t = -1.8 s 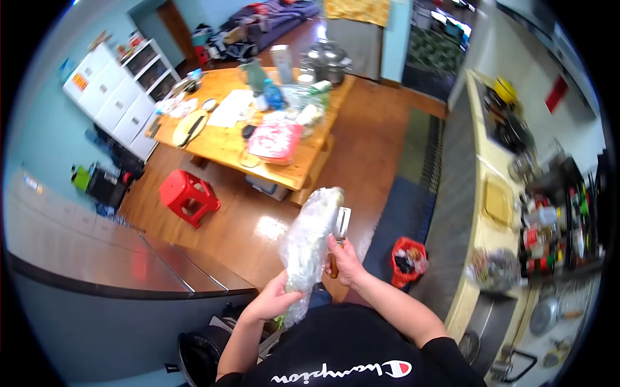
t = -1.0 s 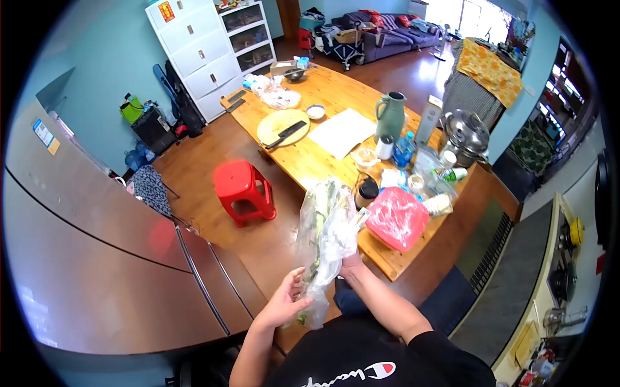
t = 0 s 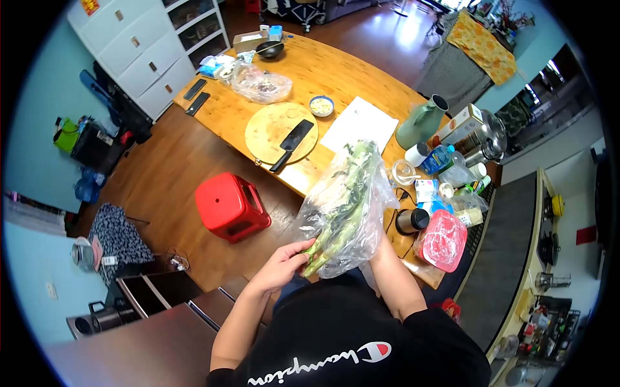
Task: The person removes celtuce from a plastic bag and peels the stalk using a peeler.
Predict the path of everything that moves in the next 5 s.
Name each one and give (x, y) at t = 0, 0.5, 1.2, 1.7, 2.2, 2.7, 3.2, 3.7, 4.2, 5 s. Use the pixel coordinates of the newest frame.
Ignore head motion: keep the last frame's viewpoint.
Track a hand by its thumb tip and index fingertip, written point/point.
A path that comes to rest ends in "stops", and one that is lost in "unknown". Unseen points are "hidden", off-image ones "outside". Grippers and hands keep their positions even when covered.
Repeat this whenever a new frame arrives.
clear plastic bag with leafy celtuce: (347, 211) (356, 161) (351, 175) (348, 154) (348, 157) (340, 163) (309, 154) (313, 159) (321, 163) (334, 164)
metal peeler with orange handle: hidden hidden hidden hidden hidden hidden (339, 191) (343, 201) (334, 196) (325, 202)
small blue-rimmed bowl of garlic: (322, 105) (322, 105) (322, 105) (325, 105) (352, 87) (359, 85) stops
left hand: (308, 258)/(317, 245) (312, 195)/(313, 184) (302, 140)/(308, 138) (317, 111)/(328, 88) (348, 93)/(355, 75) (331, 87)/(338, 82) (230, 125)/(238, 122) (228, 134)/(234, 132) (261, 169)/(271, 169) (315, 183)/(327, 179)
right hand: (369, 185)/(348, 180) (377, 156)/(364, 155) (358, 181)/(360, 180) (352, 160)/(352, 160) (349, 164)/(355, 165) (348, 166)/(352, 165) (332, 183)/(337, 190) (336, 191)/(340, 197) (335, 190)/(339, 194) (313, 197)/(320, 198)

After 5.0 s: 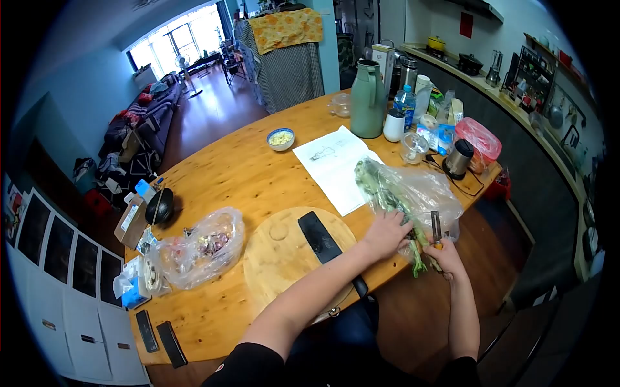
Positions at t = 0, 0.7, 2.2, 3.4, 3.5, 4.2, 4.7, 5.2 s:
long bare celtuce stalk: (411, 221) (467, 283) (254, 297) (218, 280) (206, 274) (177, 301) (149, 314) (139, 334)
metal peeler with orange handle: (437, 235) (513, 312) (335, 230) (285, 258) (268, 259) (228, 288) (172, 232) (154, 233)
clear plastic bag with purple peel scraps: (201, 248) (201, 248) (201, 248) (201, 248) (201, 248) (208, 277) (206, 284) (206, 284)
left hand: (407, 240)/(410, 221) (393, 230)/(402, 204) (246, 316)/(238, 307) (211, 291)/(222, 284) (200, 289)/(208, 279) (191, 316)/(181, 311) (173, 328)/(165, 324) (164, 348)/(156, 345)
right hand: (425, 249)/(425, 242) (487, 330)/(485, 312) (321, 250)/(325, 249) (286, 280)/(287, 267) (270, 274)/(271, 262) (232, 304)/(234, 292) (186, 245)/(182, 233) (169, 246)/(166, 237)

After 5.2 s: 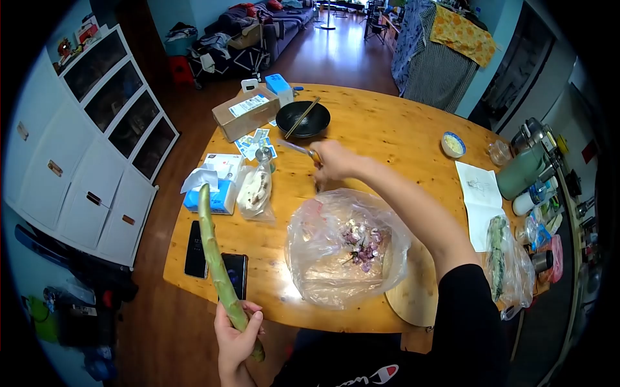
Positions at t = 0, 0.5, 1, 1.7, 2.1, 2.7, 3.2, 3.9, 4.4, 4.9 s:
long bare celtuce stalk: (220, 278) (261, 258) (296, 226) (254, 299) (334, 324) (327, 303) (330, 305) (328, 307) stops
metal peeler with orange handle: (304, 151) (313, 161) (377, 173) (393, 264) (390, 241) (401, 247) (392, 248) (404, 239) (373, 257) (377, 248)
clear plastic bag with purple peel scraps: (347, 247) (347, 247) (348, 230) (359, 236) stops
small shiny metal gadget: (319, 183) (285, 171) stops
left hand: (259, 312)/(244, 303) (302, 313)/(286, 302) (314, 238)/(306, 222) (247, 332)/(266, 303) (334, 335)/(335, 304) (327, 300)/(337, 283) (332, 298)/(339, 279) (327, 286)/(343, 282) stops
right hand: (317, 178)/(319, 165) (325, 187)/(329, 170) (382, 186)/(391, 177) (370, 273)/(369, 273) (367, 246)/(375, 248) (408, 239)/(388, 254) (403, 235)/(389, 244) (401, 247)/(394, 232) (391, 279)/(383, 257) (390, 278)/(388, 253)

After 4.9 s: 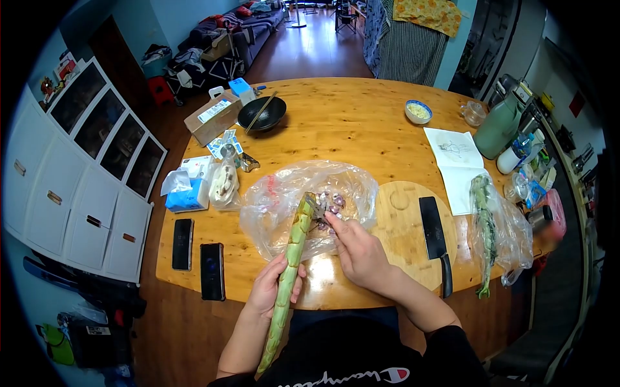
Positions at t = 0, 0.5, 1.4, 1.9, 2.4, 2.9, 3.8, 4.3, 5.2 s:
long bare celtuce stalk: (288, 282) (287, 281) (282, 281) (281, 283) (279, 281) (281, 272) (277, 262) (282, 269) (281, 274)
metal peeler with orange handle: (319, 212) (300, 242) (297, 245) (329, 203) (327, 203) (300, 234) (320, 200) (307, 218) (324, 197)
left hand: (283, 258)/(300, 252) (279, 250)/(301, 256) (279, 249)/(296, 256) (278, 252)/(296, 258) (276, 244)/(298, 252) (283, 234)/(298, 241) (274, 216)/(292, 222) (285, 233)/(299, 232) (282, 239)/(297, 233)
right hand: (341, 242)/(330, 215) (334, 257)/(315, 235) (324, 259)/(311, 244) (343, 218)/(340, 205) (342, 214)/(343, 205) (316, 245)/(321, 237) (329, 213)/(332, 209) (321, 234)/(324, 221) (333, 208)/(339, 203)

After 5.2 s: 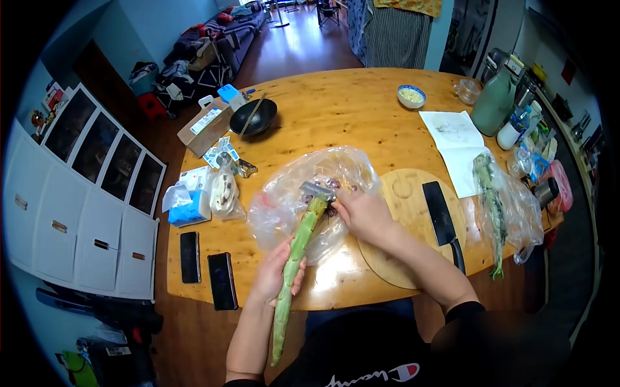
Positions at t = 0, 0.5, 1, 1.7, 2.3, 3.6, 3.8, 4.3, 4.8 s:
metal peeler with orange handle: (325, 194) (307, 217) (322, 199) (339, 189) (301, 235) (332, 191) (324, 194) (309, 219) (316, 204)
left hand: (286, 242)/(301, 235) (287, 241)/(295, 229) (287, 245)/(296, 231) (271, 237)/(290, 242) (287, 230)/(301, 243) (279, 232)/(296, 248) (283, 230)/(299, 247) (291, 230)/(304, 244) (288, 231)/(303, 237)
right hand: (335, 205)/(341, 199) (325, 227)/(331, 221) (333, 209)/(342, 207) (346, 201)/(347, 198) (318, 245)/(320, 234) (342, 197)/(345, 206) (336, 203)/(337, 205) (325, 231)/(331, 224) (327, 217)/(333, 215)

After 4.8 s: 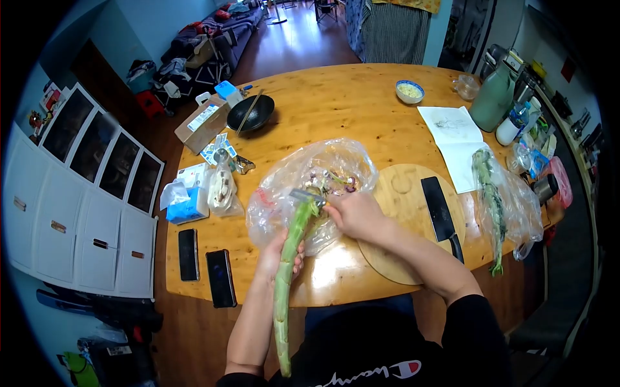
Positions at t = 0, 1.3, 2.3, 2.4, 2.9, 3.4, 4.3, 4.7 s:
long bare celtuce stalk: (283, 283) (273, 276) (282, 273) (285, 270) (294, 253) (301, 252) (297, 251) (290, 246)
metal peeler with orange handle: (314, 199) (334, 166) (325, 181) (323, 183) (320, 187) (318, 194) (324, 191) (345, 167)
left hand: (286, 227)/(301, 233) (276, 230)/(296, 238) (275, 222)/(300, 220) (273, 218)/(300, 216) (275, 199)/(297, 197) (278, 194)/(298, 195) (282, 194)/(294, 195) (271, 192)/(291, 195)
right hand: (325, 213)/(331, 210) (356, 177)/(357, 177) (337, 194)/(340, 190) (337, 195)/(337, 194) (333, 198)/(331, 202) (330, 208)/(331, 205) (338, 202)/(336, 202) (354, 179)/(352, 182)

